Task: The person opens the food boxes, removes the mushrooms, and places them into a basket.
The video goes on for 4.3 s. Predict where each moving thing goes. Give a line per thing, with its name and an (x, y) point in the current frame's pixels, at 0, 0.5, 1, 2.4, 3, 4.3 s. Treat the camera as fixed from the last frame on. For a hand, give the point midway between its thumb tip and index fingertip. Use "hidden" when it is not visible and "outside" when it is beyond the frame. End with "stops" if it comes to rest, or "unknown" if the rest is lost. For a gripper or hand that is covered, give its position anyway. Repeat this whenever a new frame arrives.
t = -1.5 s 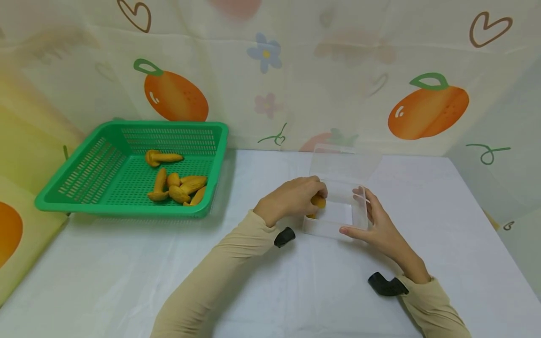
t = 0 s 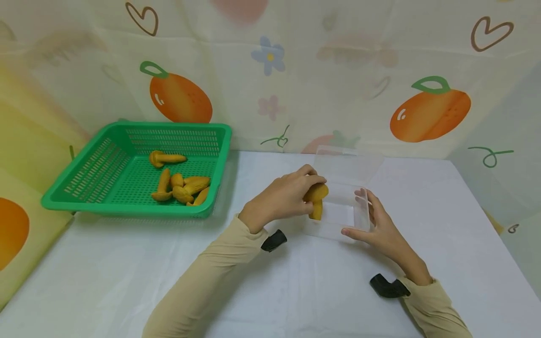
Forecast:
yellow-brown mushroom: (317, 200) (312, 200) (304, 199) (239, 166) (217, 159) (197, 172)
left hand: (311, 193) (305, 198) (294, 202) (237, 170) (213, 161) (193, 172)

